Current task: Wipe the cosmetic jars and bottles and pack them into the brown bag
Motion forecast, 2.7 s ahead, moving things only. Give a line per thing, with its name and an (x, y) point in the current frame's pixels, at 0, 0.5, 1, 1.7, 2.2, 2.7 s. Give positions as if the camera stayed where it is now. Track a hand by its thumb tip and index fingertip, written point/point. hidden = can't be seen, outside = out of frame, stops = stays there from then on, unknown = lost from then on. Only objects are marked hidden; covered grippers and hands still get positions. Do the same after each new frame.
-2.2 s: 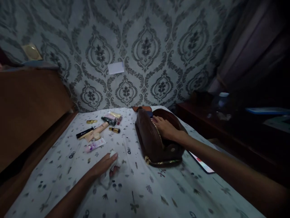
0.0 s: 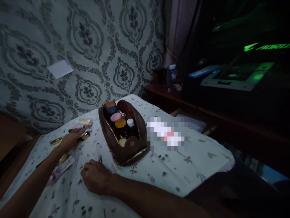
pale yellow tube with white cap: (85, 122) (85, 122) (85, 122) (85, 122) (81, 128) (68, 137)
left hand: (78, 137)/(85, 132) (60, 138)/(64, 131) (40, 134)/(51, 138) (84, 125)/(84, 122) (74, 135)/(79, 127) (67, 142)/(71, 140)
right hand: (85, 179)/(85, 181) (86, 175)/(82, 180) (81, 175)/(77, 179) (83, 173)/(79, 176) (80, 174)/(77, 178) (75, 164)/(79, 153)

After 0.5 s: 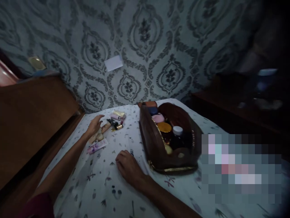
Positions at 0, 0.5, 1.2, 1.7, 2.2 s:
pale yellow tube with white cap: (119, 113) (119, 113) (119, 113) (117, 119) (110, 123)
left hand: (102, 121)/(105, 117) (90, 113)/(94, 119) (118, 116)/(118, 114) (110, 122)/(114, 117) (108, 128)/(111, 126)
right hand: (119, 162)/(116, 165) (115, 161)/(111, 162) (116, 159)/(113, 160) (114, 158)/(111, 161) (114, 149)/(116, 140)

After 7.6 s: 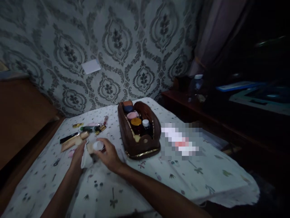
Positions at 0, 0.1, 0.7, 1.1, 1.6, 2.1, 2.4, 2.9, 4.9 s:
white wipe: (88, 155) (88, 155) (85, 163) (89, 156) (83, 150) (82, 150) (93, 155) (89, 149) hidden
pale yellow tube with white cap: (95, 147) (96, 145) (97, 150) (98, 151) (96, 152) (93, 155) (95, 155) (97, 148) (126, 112)
right hand: (96, 151)/(95, 140) (96, 150)/(96, 139) (101, 151)/(101, 147) (102, 154)/(102, 148) (102, 156)/(103, 151) (101, 158)/(99, 155) (101, 158)/(97, 155) (95, 150)/(101, 149) (128, 106)/(127, 105)

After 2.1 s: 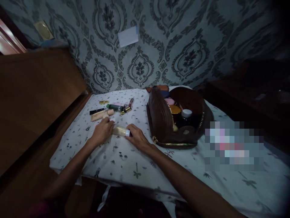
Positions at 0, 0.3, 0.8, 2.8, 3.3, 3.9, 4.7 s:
white wipe: (111, 124) (120, 131) (118, 125) hidden (123, 134) (110, 124) hidden
pale yellow tube with white cap: (121, 131) (123, 132) (126, 126) (161, 98) stops
left hand: (114, 125)/(115, 127) (119, 126)/(119, 129) (117, 125)/(120, 119) unknown
right hand: (127, 136)/(126, 133) (127, 136)/(124, 132) (124, 128)/(129, 128) (168, 90)/(165, 88) (168, 93)/(167, 93) (169, 83)/(160, 87) (130, 134)/(125, 133)

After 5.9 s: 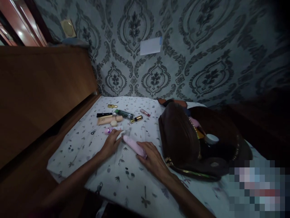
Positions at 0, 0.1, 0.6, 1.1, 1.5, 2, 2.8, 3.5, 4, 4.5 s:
white wipe: (121, 136) (121, 135) (137, 147) (130, 140) (145, 149) (123, 141) hidden hidden (110, 114) (112, 133)
pink tube with silver cap: (135, 146) (135, 146) (140, 150) (135, 147) (141, 152) (133, 145) (136, 143) (137, 142) (138, 142) (139, 137)
slim beige tube with metallic cap: hidden hidden hidden hidden hidden hidden (108, 117) (111, 116) (112, 115) (122, 127)
slim black tube: (105, 114) (105, 114) (105, 114) (105, 114) (105, 114) (105, 114) (105, 114) (109, 114) (109, 123) (111, 142)
left hand: (123, 136)/(125, 132) (124, 138)/(125, 131) (132, 152)/(141, 143) (125, 142)/(131, 138) (142, 153)/(148, 149) (126, 146)/(123, 141) unknown
right hand: (139, 155)/(135, 144) (139, 156)/(135, 144) (140, 155)/(144, 134) (142, 157)/(143, 146) (143, 157)/(143, 149) (145, 155)/(145, 148) (144, 150)/(141, 140) (145, 149)/(141, 144) (144, 149)/(141, 144) (145, 144)/(144, 136)

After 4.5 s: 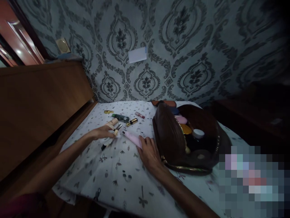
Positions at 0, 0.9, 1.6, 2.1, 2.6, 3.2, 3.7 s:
white wipe: (109, 138) (114, 146) (110, 144) (122, 149) (116, 144) (129, 149) (134, 150)
slim beige tube with metallic cap: (116, 131) (124, 145) (132, 150) (133, 156) (130, 150) (131, 145) (128, 139)
slim black tube: (105, 145) (115, 160) stops
left hand: (115, 135)/(112, 131) (119, 143)/(115, 144) (113, 144)/(116, 142) (128, 138)/(126, 145) (125, 129)/(123, 135) (123, 129)/(132, 135) (132, 134)/(134, 142)
right hand: (140, 145)/(139, 138) (124, 154)/(121, 151) (136, 156)/(133, 153) (132, 159)/(130, 156) (134, 156)/(130, 149) (132, 154)/(129, 148) (131, 157)/(129, 153)

